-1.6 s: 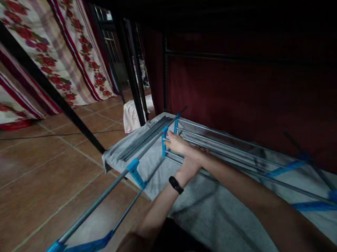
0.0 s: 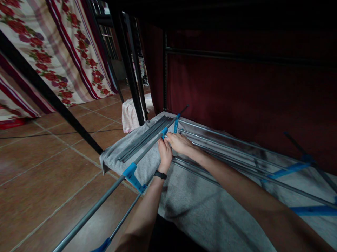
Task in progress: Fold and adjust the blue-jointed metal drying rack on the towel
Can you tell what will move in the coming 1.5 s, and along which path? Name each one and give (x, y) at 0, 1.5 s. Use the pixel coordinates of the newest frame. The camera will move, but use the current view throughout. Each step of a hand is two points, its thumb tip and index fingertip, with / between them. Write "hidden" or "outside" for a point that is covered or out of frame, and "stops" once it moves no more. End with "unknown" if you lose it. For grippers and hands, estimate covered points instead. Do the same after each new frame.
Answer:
right hand: (167, 139)/(168, 140) (238, 171)/(240, 164)

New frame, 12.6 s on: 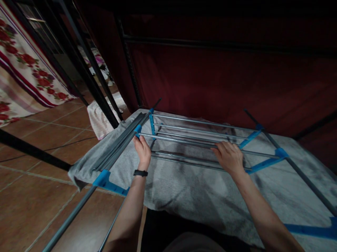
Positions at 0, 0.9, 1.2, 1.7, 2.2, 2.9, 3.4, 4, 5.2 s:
left hand: (141, 136)/(139, 132) (141, 137)/(140, 132) (142, 137)/(139, 132) (142, 137)/(139, 133) (143, 137)/(139, 132) (144, 139)/(140, 134) (150, 156)/(140, 148) (153, 160)/(148, 153) (152, 161)/(144, 153)
right hand: (212, 149)/(216, 149) (213, 149)/(216, 149) (213, 149)/(216, 150) (215, 148)/(215, 147) (216, 149)/(215, 147) (217, 149)/(214, 146) (218, 149)/(214, 147) (214, 147)/(216, 148) (216, 155)/(214, 145)

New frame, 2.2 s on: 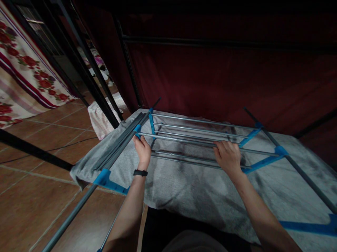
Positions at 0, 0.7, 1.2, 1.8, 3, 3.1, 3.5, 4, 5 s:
left hand: (142, 137)/(138, 132) (143, 139)/(140, 134) (150, 156)/(140, 147) (154, 160)/(148, 153) (152, 161)/(144, 153) (152, 161)/(144, 153) (151, 161)/(143, 154) (152, 170)/(147, 163) (68, 230)/(73, 224)
right hand: (216, 147)/(214, 146) (217, 147)/(213, 145) (217, 147)/(213, 145) (213, 146)/(215, 147) (215, 154)/(213, 144) (216, 152)/(213, 143) (210, 167)/(204, 159) (200, 183)/(195, 177) (200, 185)/(196, 178)

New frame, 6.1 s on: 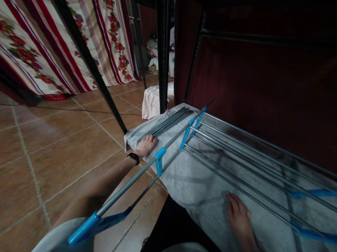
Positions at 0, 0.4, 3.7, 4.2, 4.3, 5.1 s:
silver metal rod: hidden (165, 126) (222, 205) (236, 194) (237, 190) (238, 174)
left hand: (153, 142)/(155, 142) (151, 143)/(154, 139) (182, 201)/(183, 197) (210, 190)/(210, 184) (212, 185)/(213, 179) (234, 176)/(236, 170)
right hand: (228, 207)/(227, 197) (228, 206)/(226, 197) (295, 221)/(279, 215) (316, 219)/(299, 213) (317, 218)/(300, 212) outside

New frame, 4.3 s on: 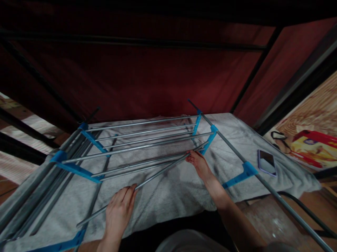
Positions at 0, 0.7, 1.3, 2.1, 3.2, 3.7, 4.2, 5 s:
metal rack with blue joints: (147, 150) (147, 150) (148, 150) (148, 150) (149, 148) (149, 149) (150, 150) (157, 150)
silver metal rod: (154, 177) (150, 164) (149, 159) (150, 158) (150, 157) (149, 157) stops
left hand: (136, 194)/(136, 186) (147, 169)/(148, 161) (150, 163)/(151, 156) (150, 161)/(151, 155) (152, 159)/(152, 154) (148, 161)/(149, 155) (141, 164)/(146, 155) (101, 180)/(80, 179)
right hand: (191, 151)/(189, 153) (212, 150)/(215, 142) (208, 148)/(209, 139) (207, 148)/(208, 139) (205, 149)/(207, 140) (205, 150)/(206, 142) unknown

